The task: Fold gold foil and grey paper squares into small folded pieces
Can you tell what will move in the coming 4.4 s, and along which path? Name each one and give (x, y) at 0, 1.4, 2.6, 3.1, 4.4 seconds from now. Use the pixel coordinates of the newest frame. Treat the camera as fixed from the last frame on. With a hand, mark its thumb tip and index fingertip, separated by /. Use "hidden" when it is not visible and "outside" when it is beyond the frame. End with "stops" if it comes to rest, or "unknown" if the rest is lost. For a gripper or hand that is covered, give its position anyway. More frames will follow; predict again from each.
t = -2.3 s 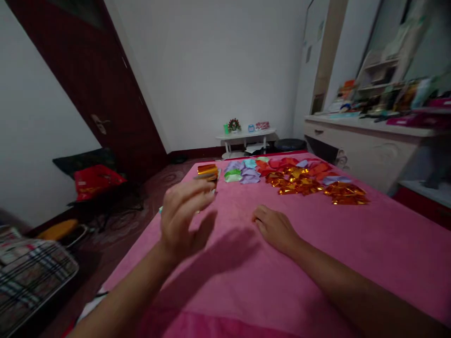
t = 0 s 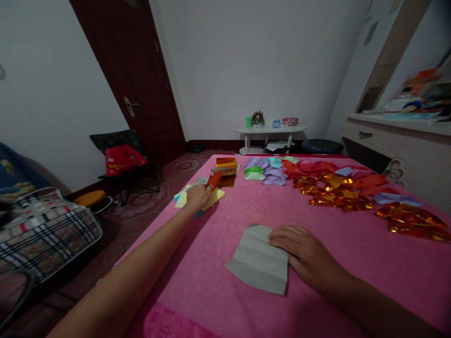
gold foil square with grey back: (261, 258) (275, 225) (270, 216) (266, 217) (273, 216)
left hand: (211, 184)/(208, 189) (272, 242)/(273, 237) (262, 214)/(269, 222) (258, 210)/(260, 207) (258, 211)/(256, 215)
right hand: (285, 247)/(269, 246) (291, 237)/(285, 237) (279, 210)/(281, 220) (277, 211)/(278, 220) (287, 206)/(291, 212)

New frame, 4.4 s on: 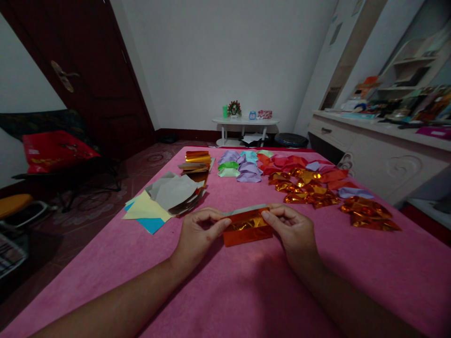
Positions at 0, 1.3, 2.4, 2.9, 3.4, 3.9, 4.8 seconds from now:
gold foil square with grey back: (247, 225) (250, 232) (247, 231) (246, 232) (246, 234) (247, 236) (246, 238)
left hand: (230, 221)/(228, 225) (229, 221)/(227, 228) (228, 221)/(232, 220) (228, 219)/(229, 209) (229, 219)/(231, 213) (226, 229)/(235, 225) (225, 228)/(234, 226)
right hand: (263, 212)/(267, 218) (263, 213)/(269, 220) (257, 215)/(267, 212) (257, 214)/(259, 207) (256, 214)/(259, 209) (255, 220)/(256, 215) (255, 224)/(252, 221)

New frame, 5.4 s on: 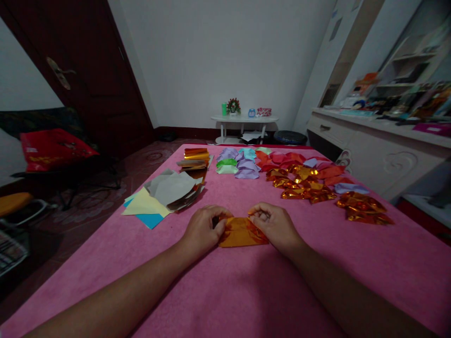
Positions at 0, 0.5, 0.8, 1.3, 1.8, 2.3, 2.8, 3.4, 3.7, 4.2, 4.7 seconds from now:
gold foil square with grey back: (243, 232) (243, 231) (241, 230) (242, 231) (241, 231) (240, 228) (238, 205) (239, 204) (240, 209) (238, 208) (241, 221)
left hand: (224, 222)/(233, 220) (224, 223)/(233, 220) (223, 220)/(231, 214) (226, 218)/(231, 214) (227, 217)/(232, 213) (224, 213)/(227, 207) (220, 211)/(226, 211) (219, 212)/(225, 212) (226, 214)/(230, 210) (222, 210)/(222, 210) (230, 219)/(228, 220)
right hand: (252, 218)/(249, 217) (252, 218)/(249, 216) (252, 218)/(248, 216) (252, 219)/(248, 217) (252, 217)/(248, 216) (251, 213)/(248, 209) (259, 212)/(253, 214) (258, 214)/(254, 216) (256, 217)/(251, 219) (267, 209)/(266, 198) (247, 225)/(246, 219)

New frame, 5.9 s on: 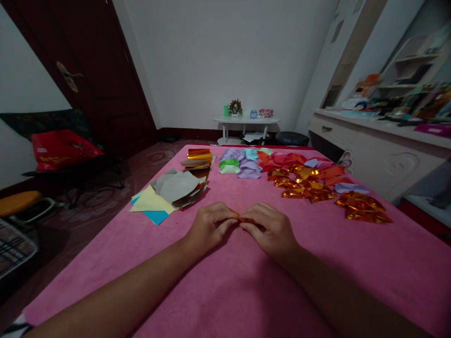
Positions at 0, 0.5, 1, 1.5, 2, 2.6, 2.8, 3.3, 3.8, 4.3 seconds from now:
gold foil square with grey back: (240, 219) (243, 221) (237, 210) (236, 220) (238, 223) stops
left hand: (237, 221)/(242, 220) (234, 220)/(241, 221) (220, 210)/(228, 212) (222, 228)/(237, 234) (238, 242)/(242, 236) (238, 235)/(241, 233) (238, 233)/(240, 233) (235, 230)/(242, 225) (227, 228)/(240, 227) (231, 234)/(240, 232)
right hand: (243, 223)/(241, 222) (253, 219)/(245, 221) (258, 218)/(250, 219) (246, 236)/(241, 243) (250, 242)/(241, 242) (247, 240)/(241, 240) (245, 237)/(242, 237) (249, 227)/(244, 230) (255, 228)/(244, 233) (249, 240)/(239, 238)

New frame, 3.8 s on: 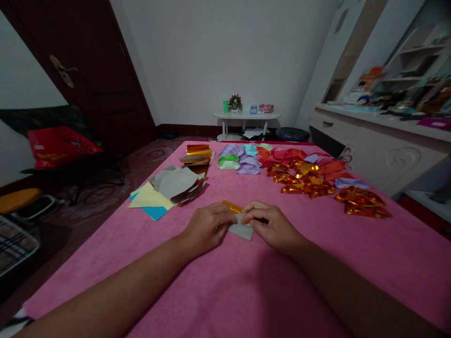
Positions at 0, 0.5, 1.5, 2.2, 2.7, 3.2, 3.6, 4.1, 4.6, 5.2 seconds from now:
gold foil square with grey back: (240, 221) (239, 220) (238, 216) (240, 214) (257, 190) (251, 193) (246, 203) (245, 211) (240, 210) (238, 211)
left hand: (226, 223)/(238, 223) (230, 229)/(239, 227) (238, 228)/(240, 230) (236, 229)/(244, 228) (235, 228)/(244, 227) (246, 214)/(249, 203) (247, 230)/(247, 230) (236, 243)/(249, 232) (236, 223)/(240, 217) (237, 219)/(236, 213)
right hand: (254, 223)/(242, 228) (248, 235)/(238, 233) (245, 223)/(243, 225) (252, 212)/(243, 210) (274, 193)/(274, 179) (264, 197)/(263, 185) (259, 202)/(257, 194) (261, 204)/(255, 202) (253, 212)/(244, 210) (250, 208)/(244, 206)

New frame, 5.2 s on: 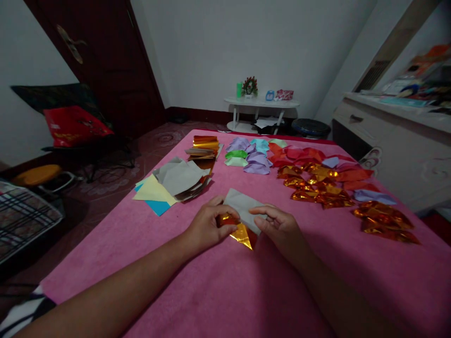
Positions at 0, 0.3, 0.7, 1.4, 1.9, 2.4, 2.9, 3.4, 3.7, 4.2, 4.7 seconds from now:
gold foil square with grey back: (242, 218) (244, 218) (244, 219) (241, 231) (238, 234) (238, 240) (240, 225) (235, 224) (234, 226) (233, 225) (231, 247)
left hand: (240, 227)/(239, 219) (240, 232)/(243, 224) (239, 252)/(243, 230) (228, 251)/(236, 256) (220, 246)/(225, 247) (222, 245)/(219, 248) (219, 236)/(231, 235) (229, 226)/(235, 212) (231, 227)/(233, 213) (230, 223)/(231, 214) (225, 225)/(217, 225)
right hand: (255, 217)/(248, 213) (258, 218)/(252, 213) (261, 219)/(254, 213) (264, 230)/(250, 230) (265, 223)/(256, 225) (263, 216)/(261, 210) (262, 218)/(260, 207) (258, 221)/(253, 215) (252, 229)/(248, 215) (251, 226)/(250, 211) (239, 235)/(228, 215)

